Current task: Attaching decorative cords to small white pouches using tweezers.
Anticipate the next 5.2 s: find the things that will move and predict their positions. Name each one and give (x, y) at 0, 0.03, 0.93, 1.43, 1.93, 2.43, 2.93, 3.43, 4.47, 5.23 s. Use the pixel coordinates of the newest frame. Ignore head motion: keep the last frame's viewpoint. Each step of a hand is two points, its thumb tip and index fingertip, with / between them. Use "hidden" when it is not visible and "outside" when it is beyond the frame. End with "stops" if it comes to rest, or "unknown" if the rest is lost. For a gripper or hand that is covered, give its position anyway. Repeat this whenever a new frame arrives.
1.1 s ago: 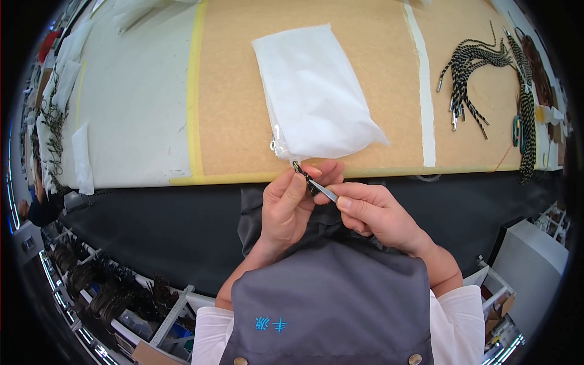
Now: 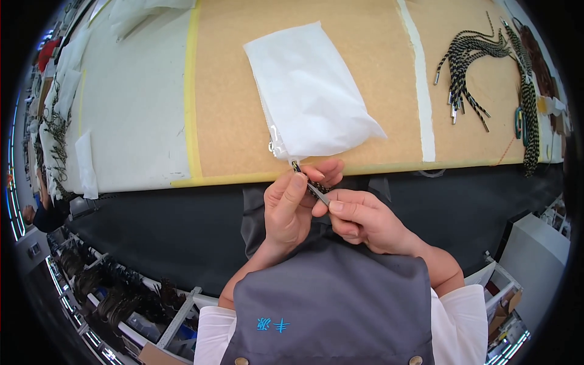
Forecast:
white zippered pouch: (308, 93) (308, 93) (308, 93) (308, 93) (308, 93) (308, 93) (313, 96) (326, 87) (323, 92) (323, 92)
black and yellow braided cord: (315, 185) (316, 185) (304, 180) (308, 181) (311, 186) (305, 173) (328, 176) (360, 178) (345, 181) (347, 203)
metal tweezers with yellow end: (324, 199) (324, 199) (320, 190) (320, 182) (409, 135) (427, 114) stops
left hand: (290, 175)/(320, 176) (291, 176)/(320, 176) (280, 171)/(316, 157) (291, 172)/(315, 165) (284, 172)/(325, 167) (303, 186)/(320, 178) (315, 196)/(318, 190) (343, 174)/(350, 171) (326, 176)/(334, 168) (338, 222)/(359, 215)
right hand: (335, 202)/(320, 206) (335, 200)/(320, 209) (329, 194)/(316, 210) (325, 194)/(318, 186) (413, 143)/(410, 131) (312, 179)/(307, 163) (323, 189)/(335, 165) (356, 182)/(368, 169) (345, 193)/(350, 180) (364, 219)/(355, 213)

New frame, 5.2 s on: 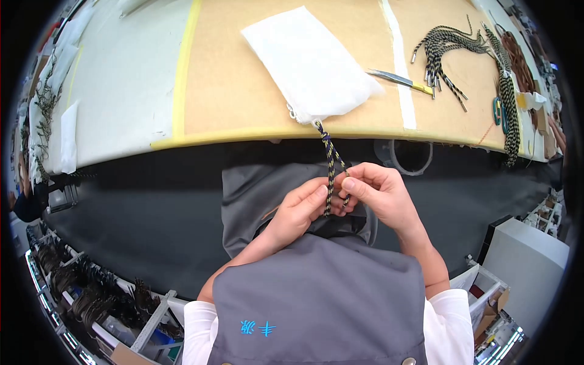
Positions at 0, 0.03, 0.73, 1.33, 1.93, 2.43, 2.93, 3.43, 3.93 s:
white zippered pouch: (308, 66) (308, 66) (308, 66) (308, 51) (310, 34) (328, 50) (363, 67) (349, 62) (318, 60)
black and yellow braided cord: (332, 169) (332, 169) (325, 164) (315, 152) (312, 146) (319, 188) (292, 196) (286, 181) (264, 187)
left hand: (322, 189)/(343, 184) (322, 191)/(342, 185) (323, 202)/(328, 195) (314, 197)/(316, 187) (305, 188)/(307, 173) (308, 198)/(333, 179) (276, 205)/(295, 176) (281, 189)/(300, 171) (245, 168)/(275, 147)
right hand: (350, 182)/(340, 179) (348, 184)/(339, 182) (338, 45)/(362, 28) (318, 30)/(322, 35) (335, 16)/(326, 23) (374, 33)/(331, 25) (400, 73)/(358, 45) (385, 74)/(345, 52) (354, 68)/(318, 57)

